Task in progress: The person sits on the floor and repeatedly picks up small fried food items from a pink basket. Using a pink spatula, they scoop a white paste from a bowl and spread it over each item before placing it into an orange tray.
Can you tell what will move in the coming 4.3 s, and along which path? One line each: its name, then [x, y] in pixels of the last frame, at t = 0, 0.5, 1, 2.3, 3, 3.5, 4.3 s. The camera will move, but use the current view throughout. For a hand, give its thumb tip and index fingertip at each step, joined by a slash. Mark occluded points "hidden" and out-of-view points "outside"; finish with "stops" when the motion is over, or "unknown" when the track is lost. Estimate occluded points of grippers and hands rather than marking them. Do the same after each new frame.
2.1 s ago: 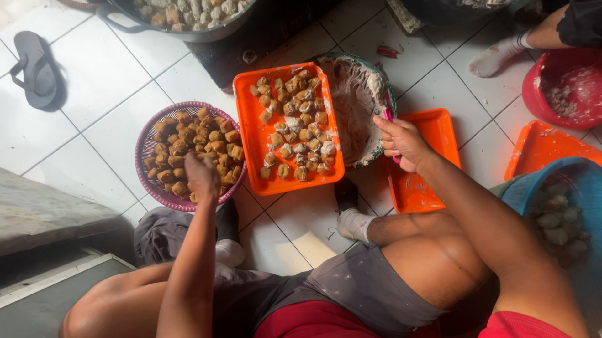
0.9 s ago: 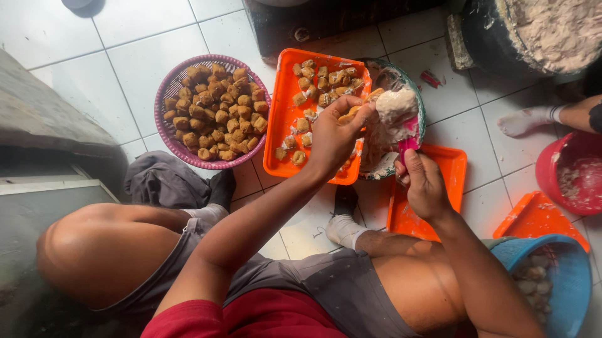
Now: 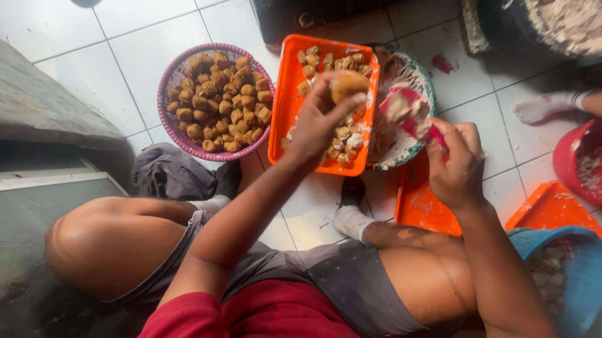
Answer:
pink spatula: [421, 124] [445, 113] [460, 113] [441, 108] [407, 119] [413, 124] [418, 120]
fried tofu piece: [349, 86] [288, 80] [301, 81] stops
fried tofu piece: hidden hidden hidden [393, 149] [382, 99] [372, 111] [288, 86]
left hand: [358, 101]/[353, 82] [295, 89]/[286, 87] [224, 116]/[218, 107] [384, 140]/[394, 132] [384, 121]/[378, 99] [379, 133]/[375, 94] [291, 96]/[286, 94]
right hand: [429, 137]/[432, 121] [451, 133]/[421, 141] [468, 125]/[442, 141] [415, 144]/[420, 139] [410, 142]/[392, 138] [415, 136]/[420, 121] [419, 132]/[420, 127]

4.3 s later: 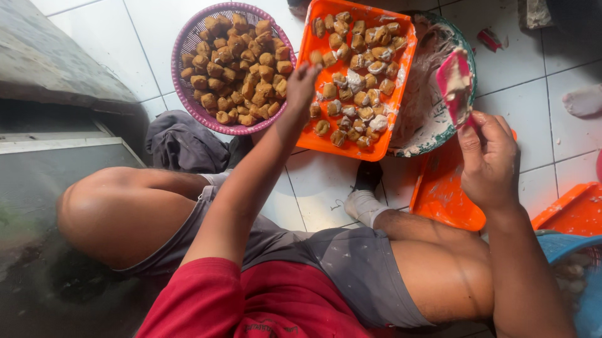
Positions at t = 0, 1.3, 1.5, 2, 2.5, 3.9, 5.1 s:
pink spatula: [463, 111] [433, 84] [453, 70] [502, 91] [467, 110] [465, 124] [487, 120]
fried tofu piece: hidden hidden hidden [365, 75] [433, 128] [448, 98] [325, 80]
left hand: [318, 70]/[312, 67] [251, 107]/[240, 100] [245, 101]/[236, 100] [363, 77]/[367, 85] [439, 130]/[425, 124] [431, 131]/[444, 82] [334, 85]/[325, 72]
right hand: [462, 125]/[463, 120] [435, 90]/[429, 89] [452, 74]/[445, 76] [472, 118]/[475, 118] [442, 145]/[438, 137] [467, 135]/[474, 112] [493, 135]/[448, 140]

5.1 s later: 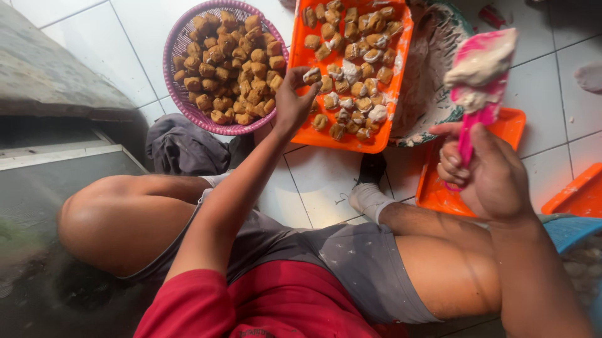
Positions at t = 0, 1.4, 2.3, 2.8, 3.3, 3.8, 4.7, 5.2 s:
pink spatula: [475, 108] [444, 98] [446, 113] [452, 110] [453, 107] [503, 95] [425, 106] [463, 42]
fried tofu piece: hidden [338, 75] [389, 92] [412, 87] [343, 50] [326, 59] [308, 68] [308, 68]
left hand: [321, 80]/[311, 68] [333, 81]/[330, 70] [403, 101]/[389, 93] [408, 127]/[409, 62] [344, 77]/[339, 43] [298, 62]/[281, 38] [236, 112]/[229, 101] [228, 108]/[225, 102]
right hand: [482, 124]/[437, 132] [412, 140]/[410, 129] [443, 132]/[410, 133] [451, 124]/[454, 105] [456, 119]/[465, 103] [495, 114]/[464, 114] [422, 114]/[422, 109] [462, 52]/[455, 52]

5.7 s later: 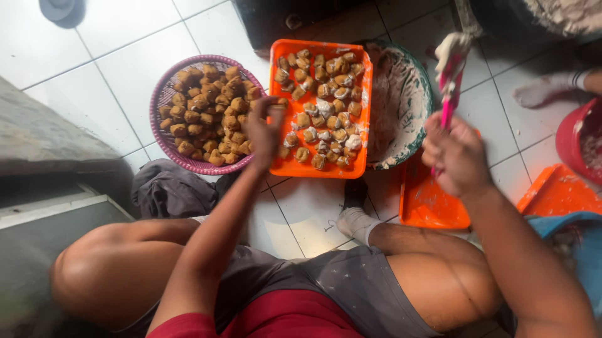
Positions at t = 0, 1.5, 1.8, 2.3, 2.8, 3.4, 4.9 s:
pink spatula: [449, 99] [391, 141] [407, 149] [425, 146] [390, 162] [414, 144] [409, 81]
fried tofu piece: [280, 103] [366, 127] [368, 146] [341, 127] [346, 146] [294, 129] hidden
left hand: [275, 109]/[276, 100] [360, 147]/[359, 116] [360, 166]/[371, 116] [342, 138]/[344, 112] [349, 154]/[348, 132] [302, 136]/[294, 129] [231, 162]/[223, 155]
right hand: [433, 123]/[435, 127] [398, 162]/[381, 153] [414, 159]/[412, 142] [429, 156]/[433, 139] [397, 178]/[388, 164] [419, 163]/[400, 158] [412, 87]/[404, 95]

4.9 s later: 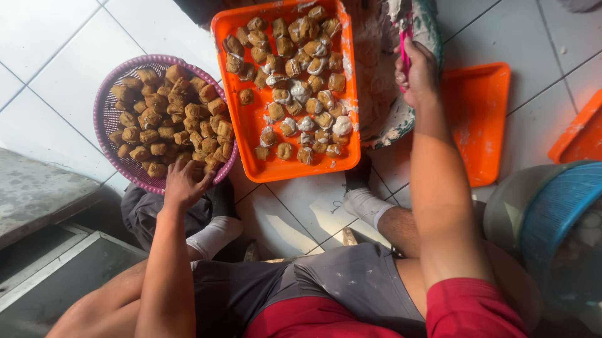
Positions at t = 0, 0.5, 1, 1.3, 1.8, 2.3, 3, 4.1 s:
pink spatula: [404, 33] [478, 98] [432, 165] [433, 168] [423, 167] [408, 187] [429, 216] [508, 169]
fried tofu piece: hidden hidden [313, 160] [376, 214] [375, 206] [340, 215] [354, 262] [257, 122]
left hand: [210, 175]/[200, 166] [182, 162]/[174, 156] [321, 159]/[316, 148] [373, 217]/[364, 200] [363, 203]/[371, 198] [343, 229]/[340, 184] [358, 281]/[356, 208] [202, 145]/[188, 129]
right hand: [409, 41]/[399, 52] [481, 118]/[467, 135] [393, 202]/[405, 184] [394, 204]/[404, 186] [389, 206]/[394, 190] [412, 210]/[384, 189] [435, 222]/[442, 206] [525, 176]/[487, 187]

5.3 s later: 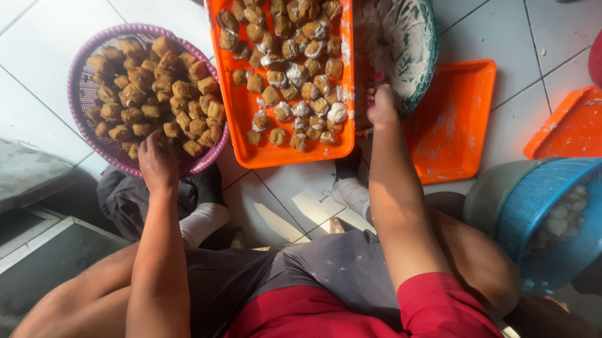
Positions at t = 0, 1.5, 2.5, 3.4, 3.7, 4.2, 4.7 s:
pink spatula: [379, 77] [445, 124] [420, 135] [447, 191] [441, 153] [450, 137] [410, 118]
fried tofu piece: hidden [383, 177] [343, 133] [378, 149] [363, 185] [274, 121] hidden
left hand: [169, 140]/[158, 133] [382, 179]/[385, 180] [342, 140]/[343, 143] [396, 176]/[390, 132] [371, 187]/[389, 173] [289, 123]/[280, 115] [178, 93]/[157, 82]
right hand: [377, 77]/[375, 77] [405, 165]/[404, 156] [412, 175]/[383, 174] [465, 205]/[476, 192] [452, 178]/[455, 166] [454, 148]/[443, 154] [414, 135]/[394, 135]

